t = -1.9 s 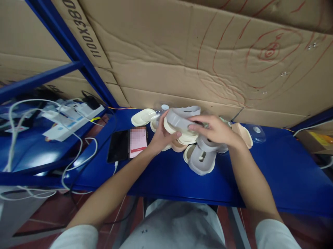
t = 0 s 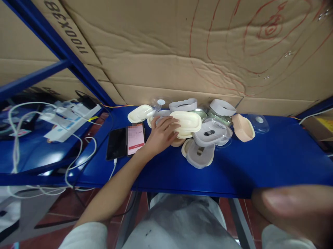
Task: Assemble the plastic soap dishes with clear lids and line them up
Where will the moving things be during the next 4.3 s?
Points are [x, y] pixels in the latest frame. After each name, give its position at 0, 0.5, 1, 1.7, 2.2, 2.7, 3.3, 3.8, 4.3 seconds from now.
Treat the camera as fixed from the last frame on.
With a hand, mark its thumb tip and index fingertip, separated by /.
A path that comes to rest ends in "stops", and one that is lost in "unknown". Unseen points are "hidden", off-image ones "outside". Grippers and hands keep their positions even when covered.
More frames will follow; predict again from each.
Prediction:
cream soap dish base: [186, 122] [174, 170] [185, 180] hidden hidden hidden hidden hidden hidden
gray slotted soap dish tray: [200, 154] [200, 154] [200, 155] [190, 178] [186, 176] [183, 179] [181, 180] stops
gray slotted soap dish tray: [210, 133] [210, 133] [210, 133] [210, 133] [210, 133] [204, 132] [189, 160] [194, 168] [190, 167]
left hand: [175, 132]/[179, 128] [160, 179]/[169, 180] [177, 196]/[182, 193] [176, 190]/[182, 177] [177, 190]/[180, 182] [176, 192]/[175, 186] [176, 192]/[171, 169] [176, 191]/[176, 170] [177, 192]/[172, 166]

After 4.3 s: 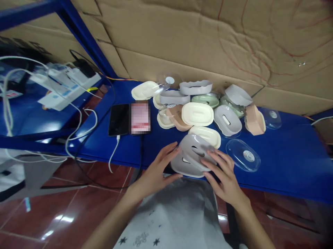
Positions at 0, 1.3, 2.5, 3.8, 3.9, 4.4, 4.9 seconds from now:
gray slotted soap dish tray: [186, 165] [192, 160] [194, 162] [195, 159] stops
clear lid with sticker: [243, 155] [243, 155] [236, 160] [197, 158] stops
gray slotted soap dish tray: [198, 152] hidden [270, 153] stops
left hand: [181, 174]/[180, 149] [180, 170]/[186, 162] [183, 175]/[184, 170] [181, 174]/[190, 170] [182, 174]/[190, 170] [182, 172]/[191, 168] [188, 172]/[193, 168]

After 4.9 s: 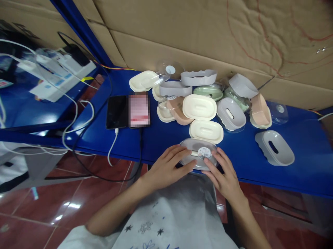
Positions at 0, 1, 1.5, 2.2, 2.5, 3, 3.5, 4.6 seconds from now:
gray slotted soap dish tray: [198, 154] [292, 143] [300, 151] [303, 152] stops
clear lid with sticker: [199, 153] [295, 141] [302, 150] [306, 151] stops
cream soap dish base: [206, 131] [206, 131] [195, 143] [194, 148] [193, 148] [195, 153] [193, 156] hidden
gray slotted soap dish tray: [231, 113] [231, 113] [231, 113] [233, 118] [232, 119] [206, 139] [198, 147] [198, 147]
cream soap dish base: hidden hidden hidden [225, 127] [225, 127] [236, 127] stops
left hand: [189, 166]/[194, 163] [192, 164]/[200, 149] [186, 157]/[193, 152] [183, 158]/[188, 157] [183, 157]/[190, 151] [182, 156]/[188, 143] [183, 156]/[192, 149] [183, 154]/[191, 149]
right hand: [206, 170]/[203, 160] [280, 155]/[324, 148] [295, 153]/[310, 143] [242, 133]/[240, 125] [243, 138]/[240, 130] [221, 158]/[216, 152] [202, 162]/[200, 153] [229, 144]/[227, 133]

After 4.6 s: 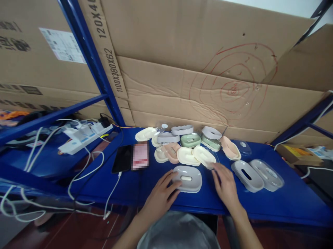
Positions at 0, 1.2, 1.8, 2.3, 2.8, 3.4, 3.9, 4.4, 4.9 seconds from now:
gray slotted soap dish tray: [248, 176] [248, 176] [248, 176] [248, 176] [248, 176] [248, 176] [248, 176] [248, 176] [233, 170]
gray slotted soap dish tray: [187, 178] [186, 179] [188, 181] [186, 181] [188, 179] [292, 184] [288, 181] stops
clear lid with sticker: [211, 159] [208, 158] [209, 164] [185, 178] [188, 176] [293, 182] [289, 179] stops
cream soap dish base: [188, 156] [188, 156] [188, 156] [188, 156] [188, 156] [188, 156] [188, 156] [187, 179] [189, 183]
left hand: [176, 190]/[182, 183] [176, 190]/[182, 184] [177, 192]/[181, 181] [176, 190]/[179, 176] [175, 188]/[177, 174] [176, 189]/[180, 181] [176, 189]/[181, 182] [179, 194]/[183, 187] [179, 196]/[182, 187]
right hand: [211, 175]/[208, 166] [210, 173]/[214, 162] [209, 177]/[211, 164] [193, 192]/[188, 178] [196, 191]/[194, 176] [283, 187]/[300, 183] [218, 178]/[214, 168] [201, 190]/[193, 184] [233, 183]/[233, 176]

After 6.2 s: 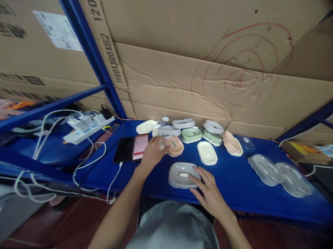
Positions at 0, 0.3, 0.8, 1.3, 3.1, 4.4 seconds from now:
gray slotted soap dish tray: [184, 175] [184, 178] [183, 178] [181, 179] [263, 147] [255, 146]
clear lid with sticker: [165, 144] [184, 161] [184, 172] [182, 176] [263, 145] [257, 145]
cream soap dish base: [207, 153] [207, 153] [207, 153] [207, 153] [207, 153] [191, 183]
pink slotted soap dish tray: [232, 143] [232, 143] [232, 143] [232, 143] [232, 143] [213, 160]
left hand: [168, 145]/[165, 139] [173, 171]/[175, 162] [178, 188]/[180, 172] [178, 191]/[177, 178] [176, 184]/[179, 177] [176, 190]/[179, 184]
right hand: [193, 189]/[189, 176] [193, 188]/[197, 167] [194, 188]/[196, 172] [194, 189]/[191, 173] [265, 142]/[273, 143] [221, 178]/[220, 171]

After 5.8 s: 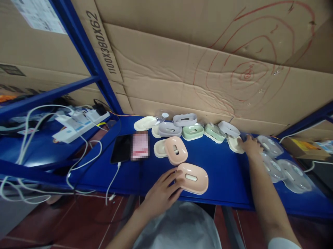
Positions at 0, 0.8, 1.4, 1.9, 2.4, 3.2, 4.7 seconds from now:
pink slotted soap dish tray: [193, 178] [192, 178] [190, 180] [221, 164] [231, 153] [246, 137] [246, 137]
clear lid with sticker: [247, 140] [223, 155] [189, 177] [222, 162] [232, 151] [246, 136] [246, 136]
gray slotted soap dish tray: [229, 129] [229, 129] [229, 129] [229, 129] [229, 129] [231, 138] [201, 169]
cream soap dish base: [235, 144] [235, 144] [235, 144] [235, 144] [235, 144] hidden [202, 180]
left hand: [180, 188]/[186, 182] [181, 189]/[185, 182] [181, 191]/[183, 173] [179, 188]/[183, 171] [178, 185]/[182, 177] [179, 186]/[183, 174] [193, 180]/[196, 174]

